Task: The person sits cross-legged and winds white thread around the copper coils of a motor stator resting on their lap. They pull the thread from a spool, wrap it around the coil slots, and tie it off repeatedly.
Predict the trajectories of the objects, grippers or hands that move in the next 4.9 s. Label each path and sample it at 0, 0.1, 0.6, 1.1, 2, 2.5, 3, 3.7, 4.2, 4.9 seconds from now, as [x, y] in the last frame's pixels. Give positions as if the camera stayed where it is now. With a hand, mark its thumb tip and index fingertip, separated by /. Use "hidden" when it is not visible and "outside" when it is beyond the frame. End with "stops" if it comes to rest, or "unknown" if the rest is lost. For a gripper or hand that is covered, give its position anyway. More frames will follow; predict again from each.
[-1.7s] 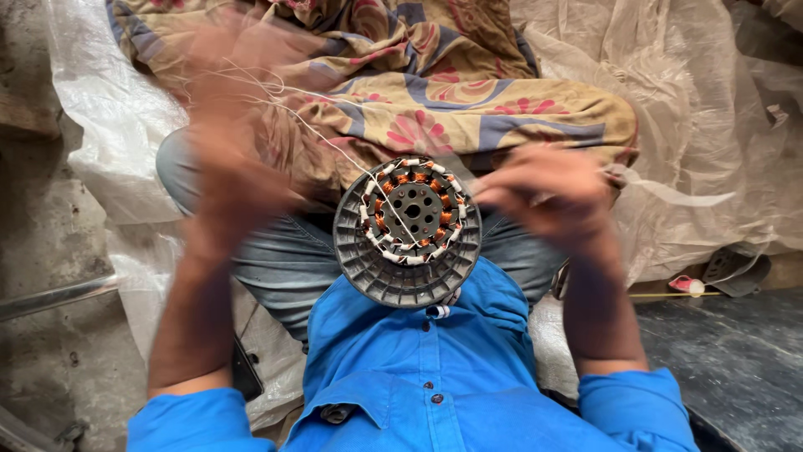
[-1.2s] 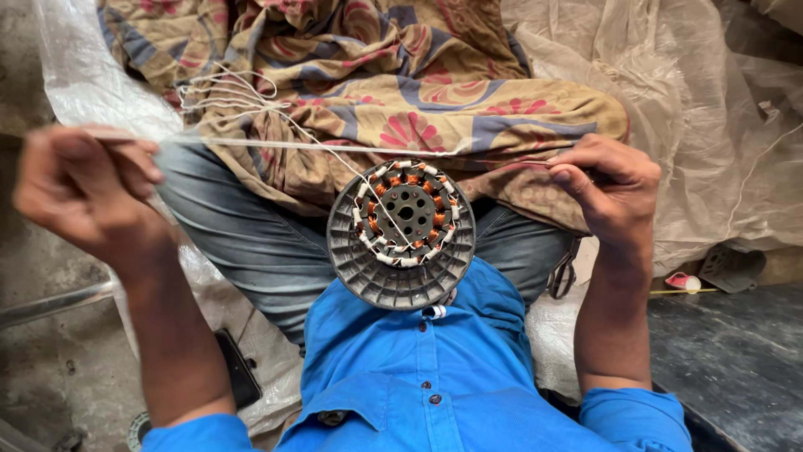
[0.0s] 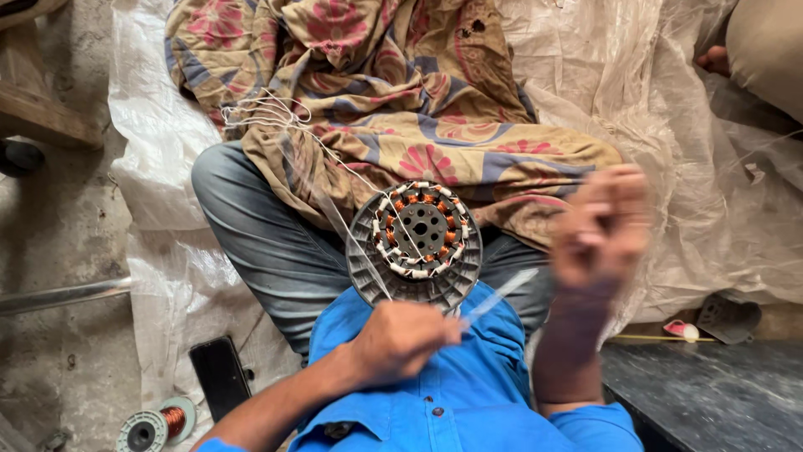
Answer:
white thread: [333, 207] [338, 224] [324, 201] [326, 195] [321, 185] [323, 198] [324, 198] [333, 211] [376, 276] [479, 234]
motor stator with copper coils: [420, 229] [420, 229] [419, 223] [420, 221] [419, 218] [418, 215] [418, 215] stops
left hand: [453, 342]/[457, 332] [439, 379]/[446, 365] [436, 276]/[431, 252] [419, 245]/[418, 233] [406, 243]/[405, 230] [430, 268]/[430, 249] [430, 264]/[426, 242] [429, 277]/[427, 256] [433, 334]/[440, 341] [367, 264]/[368, 258]
right hand: [628, 181]/[607, 179] [652, 185]/[641, 180] [446, 270]/[448, 253] [454, 242]/[461, 235] [435, 218]/[434, 208] [428, 221]/[434, 213] [430, 218]/[433, 205] [416, 300]/[415, 284] [449, 332]/[434, 288] [741, 163]/[766, 157]

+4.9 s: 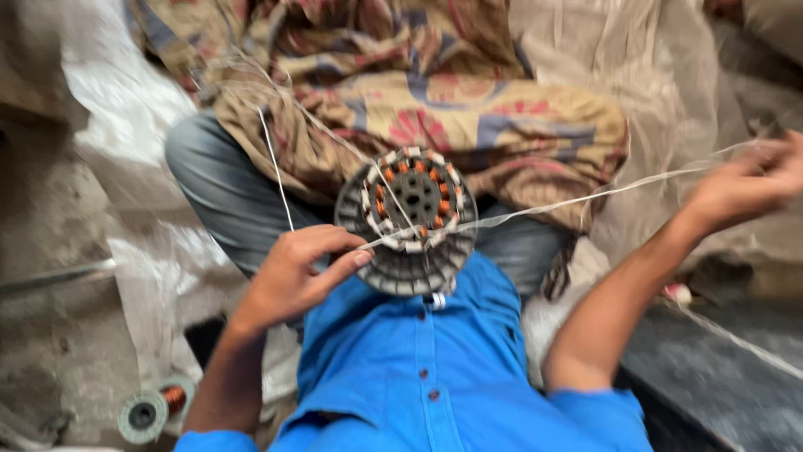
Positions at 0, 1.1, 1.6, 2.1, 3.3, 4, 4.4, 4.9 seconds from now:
white thread: [483, 222] [468, 241] [490, 229] [503, 224] [439, 238] [465, 236] [506, 220] [458, 181]
left hand: [365, 258]/[366, 251] [377, 224]/[368, 213] [366, 224]/[360, 210] [378, 232]/[374, 218] [346, 248]/[348, 225] [389, 237]/[402, 230] [390, 185]/[394, 163] [412, 249]/[405, 232]
right hand: [769, 144]/[796, 138] [528, 229]/[551, 199] [742, 161]/[775, 166] [684, 195]/[682, 194] [511, 232]/[520, 228] [484, 244]/[487, 237] [432, 262]/[430, 252] [441, 273]/[439, 259]

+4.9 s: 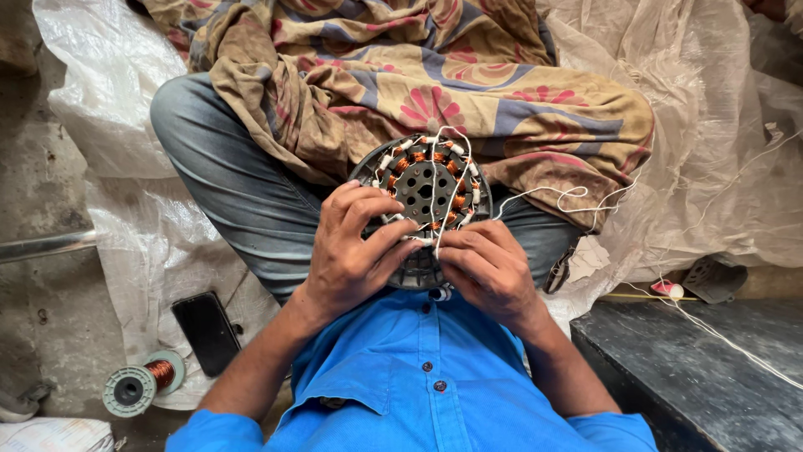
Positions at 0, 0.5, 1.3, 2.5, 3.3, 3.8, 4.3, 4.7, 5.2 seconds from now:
white thread: [467, 169] [439, 184] [441, 192] [554, 205] [512, 246] [506, 246] [482, 274] [476, 237] [471, 151]
left hand: [414, 241]/[409, 223] [417, 246]/[412, 228] [428, 250]/[428, 221] [426, 251]/[428, 222] [423, 247]/[433, 219] [407, 245]/[419, 183] [440, 312]/[440, 297] [400, 282]/[402, 269] [364, 160]/[359, 130]
right hand: [442, 265]/[442, 251] [429, 216]/[428, 206] [447, 229]/[452, 204] [446, 243]/[454, 232] [425, 289]/[419, 283] [413, 291]/[408, 280] [516, 270]/[515, 258] [563, 201]/[571, 197] [534, 159]/[549, 150]

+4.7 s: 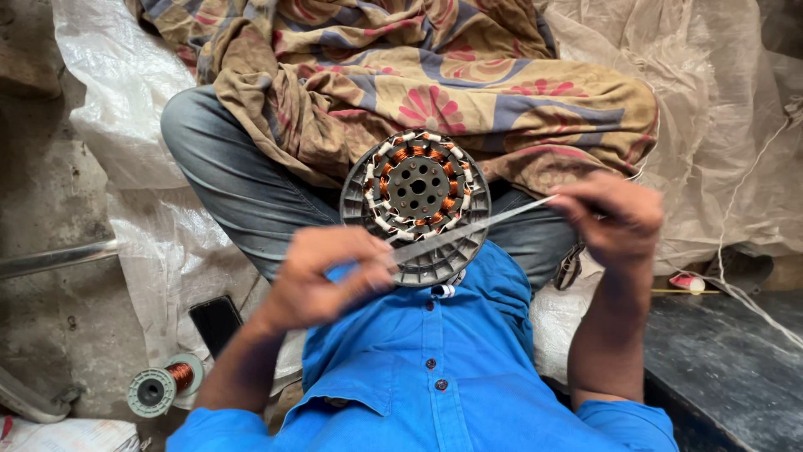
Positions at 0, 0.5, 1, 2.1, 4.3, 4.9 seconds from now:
white thread: [470, 229] [456, 141] [454, 164] [565, 107] [442, 113] [406, 241]
left hand: [392, 275]/[394, 262] [343, 154]/[340, 124] [390, 175]/[410, 159] [434, 37]/[440, 36] outside [177, 286]/[177, 251]
right hand: [563, 189]/[571, 185] [526, 148]/[541, 137] [498, 157]/[511, 145] [680, 124]/[675, 129] [460, 157]/[466, 143] [606, 123]/[608, 109]

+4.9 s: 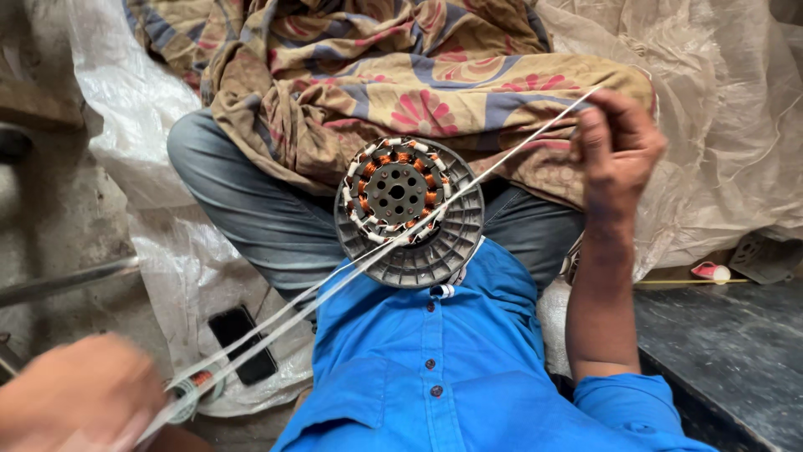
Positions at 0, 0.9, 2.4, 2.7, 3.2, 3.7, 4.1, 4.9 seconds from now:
white thread: [389, 246] [294, 235] [300, 185] [255, 221] [277, 230] [379, 290] [324, 262] [276, 247]
left hand: [179, 301]/[178, 269] [144, 299]/[114, 261] [242, 259]/[242, 238] [396, 287]/[402, 260] [284, 297]/[240, 224] [326, 338]/[306, 330] [443, 397]/[416, 388] [445, 370]/[447, 354]
right hand: [586, 112]/[587, 98] [566, 164]/[561, 155] [483, 218]/[477, 205] [442, 269]/[439, 252] [474, 254]/[480, 242] [477, 244]/[479, 224] [497, 189]/[493, 176] [611, 198]/[610, 172]

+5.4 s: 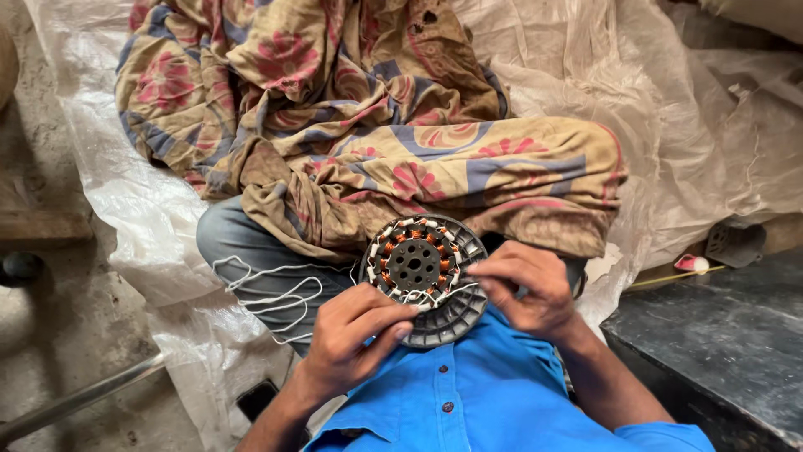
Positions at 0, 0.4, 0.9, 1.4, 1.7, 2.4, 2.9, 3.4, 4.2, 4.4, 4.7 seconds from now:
white thread: [286, 296] [303, 272] [299, 250] [279, 265] [336, 288] [272, 276] [270, 276] [269, 276] [390, 321] [386, 295] [415, 279]
motor stator with copper coils: [414, 264] [424, 240] [428, 221] [411, 232] [414, 236] stops
left hand: [411, 330]/[412, 312] [442, 299]/[438, 287] [430, 297]/[426, 288] [420, 275]/[416, 261] [401, 398]/[388, 381] [403, 287]/[399, 271] [434, 291]/[433, 276] [431, 297]/[427, 286] [421, 353]/[428, 354] [408, 311]/[423, 309] [410, 297]/[422, 293]
right hand: [484, 283]/[478, 272] [450, 283]/[454, 267] [463, 289]/[474, 278] [468, 259]/[477, 252] [453, 259]/[461, 253] [444, 257]/[448, 249] [432, 251]/[434, 239] [431, 292]/[418, 254] [456, 347]/[443, 319] [575, 305]/[553, 288] [640, 183]/[664, 170]

